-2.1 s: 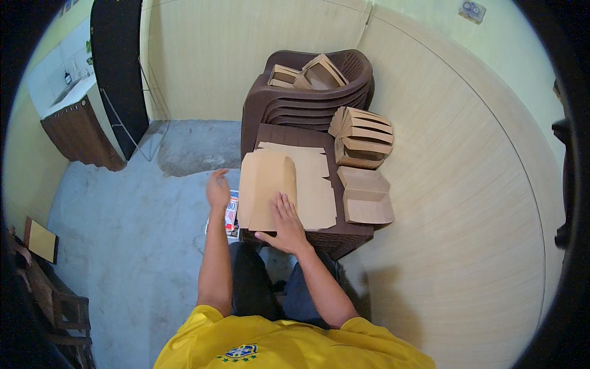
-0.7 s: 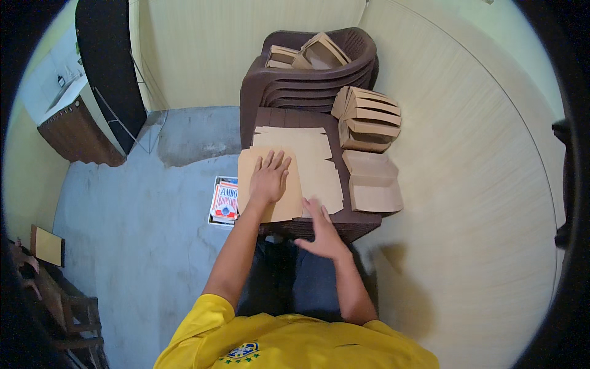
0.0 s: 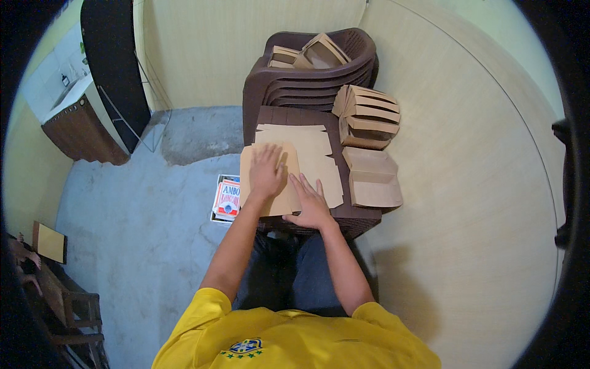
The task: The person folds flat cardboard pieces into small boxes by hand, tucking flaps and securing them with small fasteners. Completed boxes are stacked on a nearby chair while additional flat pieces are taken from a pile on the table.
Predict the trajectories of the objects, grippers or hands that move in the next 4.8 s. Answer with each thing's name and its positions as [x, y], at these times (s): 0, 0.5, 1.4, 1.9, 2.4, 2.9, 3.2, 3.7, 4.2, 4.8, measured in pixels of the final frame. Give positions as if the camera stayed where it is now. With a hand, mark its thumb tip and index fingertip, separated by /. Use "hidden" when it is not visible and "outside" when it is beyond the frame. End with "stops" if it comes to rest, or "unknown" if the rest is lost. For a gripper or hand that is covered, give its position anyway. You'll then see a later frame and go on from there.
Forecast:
flat brown cardboard box blank: [271, 179] [289, 168] [287, 157] [283, 158] [283, 154] [280, 151] [281, 150] [280, 152] [286, 153] [282, 161]
left hand: [278, 162]/[276, 148] [252, 180]/[252, 169] [289, 200]/[284, 190] [290, 200]/[284, 190] [288, 195]/[283, 194] [276, 185]/[273, 179] [275, 186]/[273, 182] [274, 187]/[273, 183] [288, 198]/[282, 190] [312, 194]/[311, 190]
right hand: [286, 216]/[293, 175] [328, 177]/[317, 177] [305, 200]/[305, 188] [303, 198]/[304, 188] [305, 195]/[306, 190] [300, 182]/[316, 174] [276, 201]/[285, 184] [319, 183]/[333, 162] [328, 187]/[328, 176] [324, 194]/[331, 180]

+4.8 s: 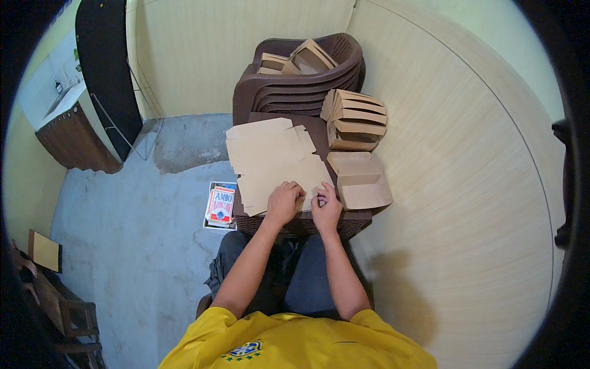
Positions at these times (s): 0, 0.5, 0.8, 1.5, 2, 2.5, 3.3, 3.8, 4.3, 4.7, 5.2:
left hand: [302, 198]/[301, 194] [303, 199]/[301, 195] [303, 197]/[301, 195] [295, 181]/[293, 179] [296, 189]/[293, 173] [294, 189]/[296, 176] [293, 186]/[295, 174] [291, 182]/[289, 169] [290, 176]/[290, 162] stops
right hand: [314, 197]/[320, 184] [301, 217]/[323, 191] [302, 217]/[323, 187] [306, 196]/[322, 179] [299, 182]/[315, 178] [295, 201]/[308, 181] [295, 195]/[317, 174] [310, 166]/[322, 157] [293, 169]/[296, 160] [300, 169]/[309, 156] [296, 153]/[308, 145]

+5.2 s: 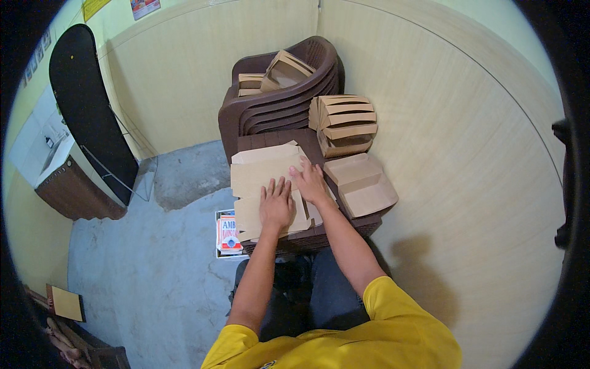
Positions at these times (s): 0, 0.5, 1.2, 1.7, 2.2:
left hand: [290, 197]/[288, 181] [291, 192]/[285, 183] [292, 193]/[281, 170] [289, 190]/[283, 177] [289, 192]/[283, 179]
right hand: [291, 170]/[301, 159] [296, 180]/[312, 175] [287, 169]/[298, 168] [289, 178]/[292, 178] [288, 171]/[295, 170]

